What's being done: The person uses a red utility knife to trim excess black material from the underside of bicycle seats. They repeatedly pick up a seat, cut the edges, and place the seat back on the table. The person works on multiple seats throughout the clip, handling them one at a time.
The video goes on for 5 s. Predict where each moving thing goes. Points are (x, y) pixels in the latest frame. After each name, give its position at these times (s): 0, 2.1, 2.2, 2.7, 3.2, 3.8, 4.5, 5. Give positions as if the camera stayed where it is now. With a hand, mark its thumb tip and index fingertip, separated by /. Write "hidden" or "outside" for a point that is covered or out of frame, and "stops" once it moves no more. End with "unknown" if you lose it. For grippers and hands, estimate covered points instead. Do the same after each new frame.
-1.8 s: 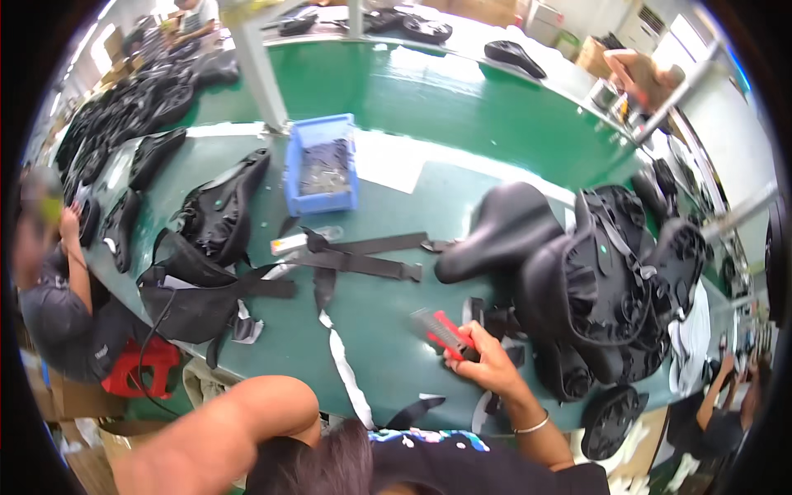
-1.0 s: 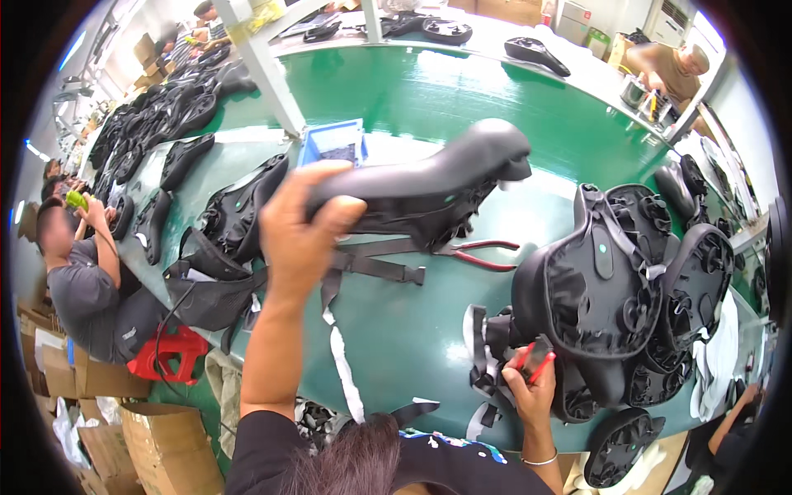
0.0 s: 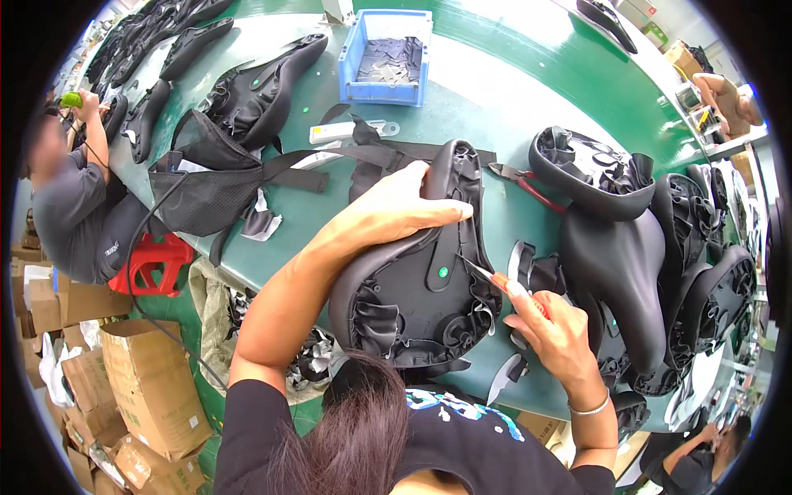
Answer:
red utility knife: (497, 281) (496, 305) (505, 306) (520, 307) (512, 311) (503, 301) (527, 267) (525, 292)
black bicycle seat: (418, 278) (409, 298) (409, 298) (406, 291) (408, 294) (420, 265) (432, 298) (439, 307)
black and white trim strip: hidden (456, 305) (455, 305) (464, 267) (480, 255) (470, 188) (278, 230) (478, 230)
left hand: (467, 212)/(436, 191) (461, 311)/(436, 305) (455, 297)/(429, 302) (466, 276)/(435, 270) (445, 240)/(433, 255) (462, 172)/(443, 166) (184, 188)/(234, 243) (492, 206)/(488, 228)
right hand: (513, 318)/(509, 285) (531, 344)/(526, 304) (529, 345)/(519, 308) (527, 332)/(531, 297) (509, 334)/(522, 293) (503, 330)/(520, 284) (561, 303)/(542, 269) (538, 329)/(539, 286)

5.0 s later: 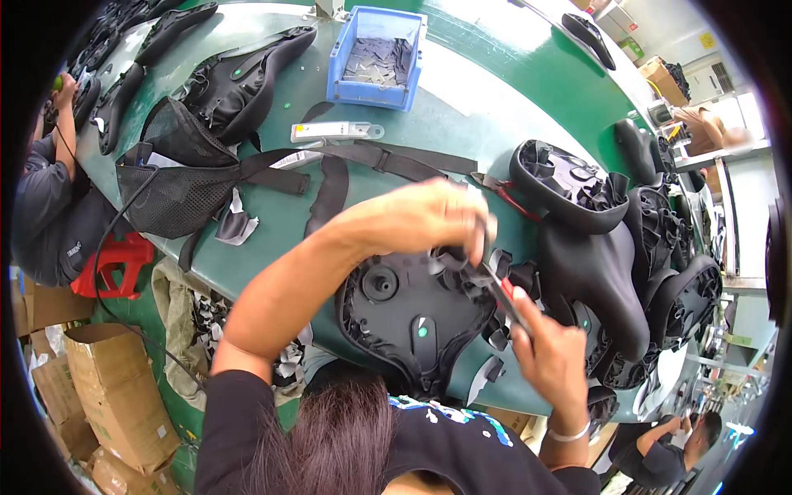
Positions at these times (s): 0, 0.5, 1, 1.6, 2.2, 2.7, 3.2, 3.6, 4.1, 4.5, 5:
red utility knife: (505, 297) (552, 317) (651, 122) (666, 71) (536, 316) (485, 314) (480, 254) (501, 279) (487, 331) (494, 316) (519, 281)
black bicycle seat: (418, 312) (391, 305) (485, 7) stops
black bicycle seat: (635, 150) (635, 150) (626, 130) (614, 63) (429, 262) (397, 275) (394, 303) (391, 306) (413, 306) (426, 288) (425, 267)
black and white trim strip: (470, 241) (365, 192) (465, 281) (462, 266) hidden hidden hidden hidden hidden hidden hidden
black and white trim strip: hidden hidden hidden hidden hidden hidden (475, 269) (467, 284) (447, 208) (458, 206) (398, 177)
left hand: (486, 219)/(477, 238) (392, 248)/(396, 233) (448, 317)/(470, 310) (469, 215)/(471, 227) (431, 216)/(429, 198) (395, 228)/(395, 213) (375, 307)/(354, 274) (469, 295)/(473, 271) (453, 199)/(457, 231) (489, 231)/(489, 225) (365, 155)/(410, 162)
right hand: (518, 331)/(519, 292) (525, 333)/(553, 319) (640, 112)/(642, 115) (653, 60)/(647, 57) (518, 349)/(538, 310) (484, 352)/(498, 314) (471, 276)/(494, 240) (485, 323)/(508, 274) (486, 366)/(504, 327) (496, 349)/(510, 305) (540, 309)/(532, 272)

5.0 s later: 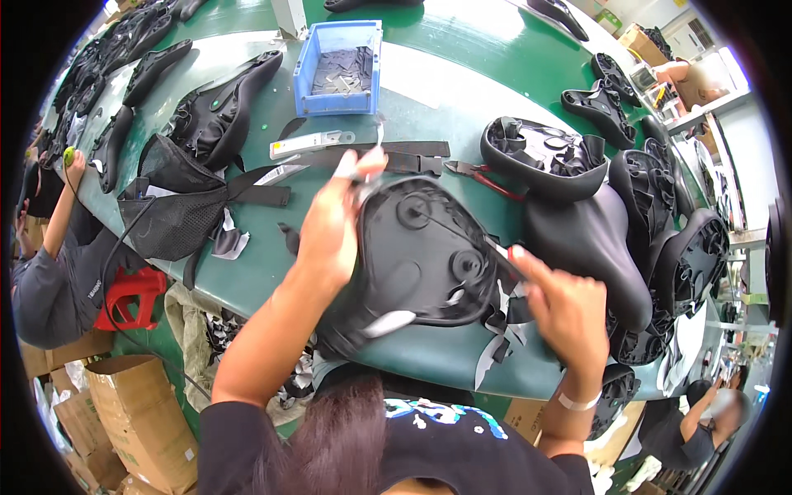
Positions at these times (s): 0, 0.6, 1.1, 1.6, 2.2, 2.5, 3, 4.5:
red utility knife: (510, 262) (510, 302) (508, 300) (491, 370) (676, 73) (598, 95) (577, 30) (491, 250)
black bicycle seat: (415, 260) (424, 319) (423, 319) (422, 326) outside outside stops
black bicycle seat: (600, 111) (600, 111) (600, 111) (600, 111) (600, 111) (570, 83) (507, 38) (383, 296)
black and white trim strip: (369, 173) (403, 252) (435, 246) (316, 177) (436, 175) (460, 159) (440, 159) (440, 159)
left hand: (338, 158)/(382, 158) (417, 254)/(393, 240) (432, 256)/(420, 233) (207, 143)/(235, 167) (414, 157)/(414, 146) (457, 273)/(446, 260) (469, 64)/(443, 42) (346, 256)/(335, 237)
right hand: (535, 290)/(521, 252) (534, 332)/(524, 289) (527, 328)/(521, 287) (493, 398)/(506, 358) (657, 89)/(660, 79) (592, 114)/(599, 98) (546, 60)/(548, 44) (470, 279)/(500, 226)

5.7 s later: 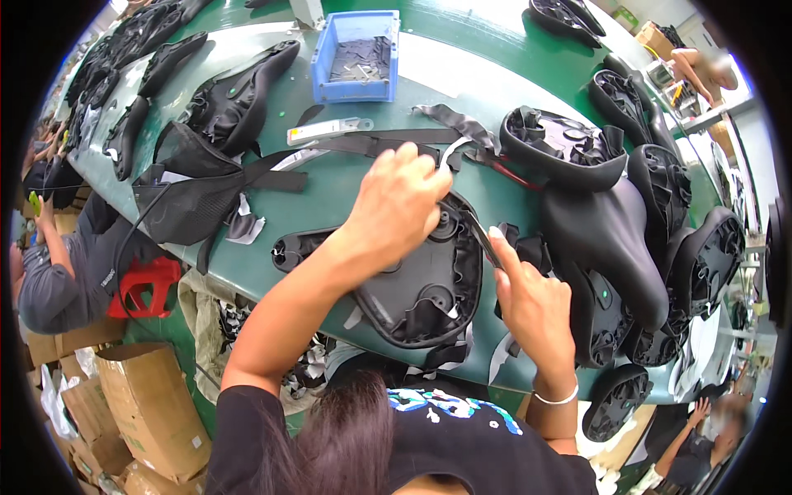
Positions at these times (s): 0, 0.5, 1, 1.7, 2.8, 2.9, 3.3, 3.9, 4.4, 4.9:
red utility knife: (489, 247) (472, 222) (521, 278) (500, 282) (670, 57) (641, 56) (585, 52) (637, 11) (649, 46) (629, 101)
black bicycle seat: (408, 272) (433, 289) (436, 300) (427, 287) outside outside stops
black bicycle seat: (563, 20) (563, 20) (563, 20) (563, 20) (563, 20) (563, 20) outside (481, 43) (421, 128) (421, 128)
black bicycle seat: (619, 105) (619, 105) (619, 105) (619, 105) (619, 105) (619, 105) (619, 105) (619, 105) (619, 105) (538, 84)
black bicycle seat: hidden (603, 51) (603, 51) (603, 51) (603, 51) (603, 51) (577, 31) (604, 12) (562, 116) (544, 94)
black bicycle seat: hidden (643, 112) (643, 112) (643, 112) (643, 112) (643, 112) (643, 112) (643, 112) (643, 112) (601, 79)
black and white trim strip: (452, 210) (353, 254) (411, 235) (332, 202) (368, 176) (368, 176) (368, 176) (368, 176) hidden hidden
left hand: (432, 206)/(434, 187) (310, 232)/(369, 266) (381, 251)/(380, 224) (274, 172)/(271, 175) outside (500, 2)/(471, 3) (496, 20)/outside (514, 57)/(496, 38) (505, 131)/(504, 96) (518, 48)/(504, 57)
right hand: (503, 285)/(500, 239) (514, 232)/(475, 215) (547, 308)/(526, 265) (484, 315)/(516, 269) (667, 78)/(677, 64) (640, 77)/(651, 61) (594, 64)/(596, 55) (631, 30)/(638, 20) (635, 62)/(642, 57) (620, 86)/(623, 88)

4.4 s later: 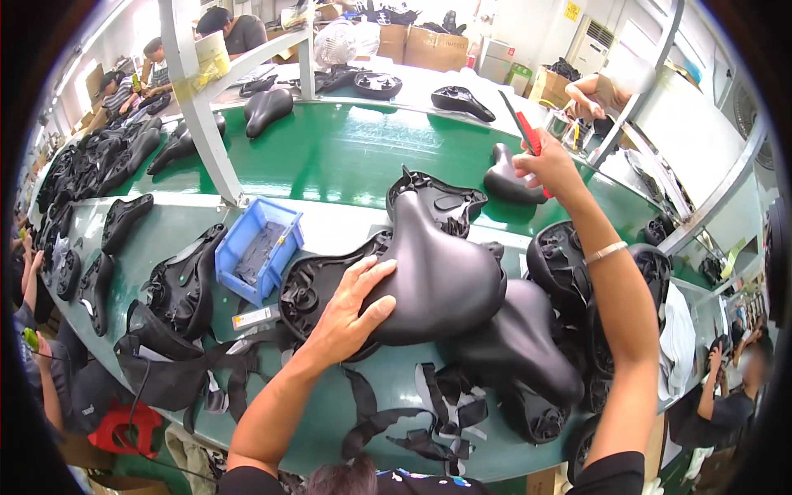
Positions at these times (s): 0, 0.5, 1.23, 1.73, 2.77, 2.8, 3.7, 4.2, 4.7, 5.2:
red utility knife: (526, 134) (533, 181) (621, 340) (431, 428) (401, 423) (398, 421) (471, 430) (445, 444) (436, 437) (447, 414)
black bicycle seat: (436, 204) (438, 210) (290, 306) (346, 444) (333, 469) (334, 469) (372, 458) (364, 464) (359, 435) (370, 425)
black bicycle seat: (433, 278) (414, 264) stops
black bicycle seat: (511, 178) (503, 173) (550, 292) stops
black and white trim strip: hidden hidden hidden hidden (353, 417) (354, 418) (401, 411) (364, 387) (351, 352) (390, 397)
left hand: (392, 304)/(390, 267) (413, 187)/(406, 196) (225, 338)/(206, 309) (320, 418)/(322, 393) (307, 431)/(295, 409) (311, 432)/(298, 409) (407, 426)/(389, 428) (369, 413)/(374, 396) (366, 358)/(363, 379) (381, 404)/(370, 394)
right hand: (515, 161)/(522, 148) (521, 170)/(525, 171) (590, 357)/(593, 327) (415, 442)/(424, 409) (409, 444)/(410, 411) (395, 435)/(394, 402) (475, 441)/(467, 415) (455, 460)/(450, 432) (450, 462)/(445, 426) (468, 429)/(454, 403)

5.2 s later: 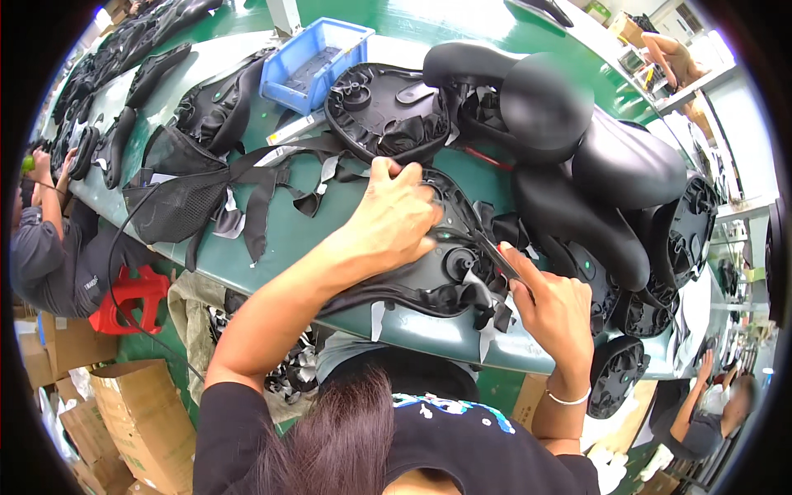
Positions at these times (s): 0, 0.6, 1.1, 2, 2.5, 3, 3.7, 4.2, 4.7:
red utility knife: (501, 261) (487, 253) (510, 299) (595, 204) (561, 65) (518, 303) (483, 298) (503, 231) (505, 272)
black bicycle seat: (415, 254) (414, 313) (426, 306) (391, 35) outside outside hidden hidden hidden
black bicycle seat: (507, 77) (507, 77) (507, 77) (507, 77) (504, 78) (423, 239) (395, 274) (392, 283) (404, 283)
black and white trim strip: (439, 229) (406, 223) (441, 214) (291, 77) (402, 298) hidden hidden hidden hidden
black and white trim strip: hidden hidden hidden hidden hidden hidden (420, 234) (459, 250) (454, 239)
left hand: (428, 237)/(418, 222) (383, 189)/(396, 222) (447, 199)/(450, 218) (318, 55)/(331, 54) (397, 269)/(403, 239) (386, 214)/(401, 161) (379, 225)/(371, 208) (352, 259)/(320, 236) (463, 247)/(456, 250)
right hand: (520, 286)/(513, 247) (523, 273)/(493, 246) (533, 337)/(519, 297) (557, 199)/(576, 162) (532, 68)/(535, 66) (502, 322)/(512, 290) (495, 340)/(483, 296) (486, 254)/(512, 201) (515, 295)/(512, 254)

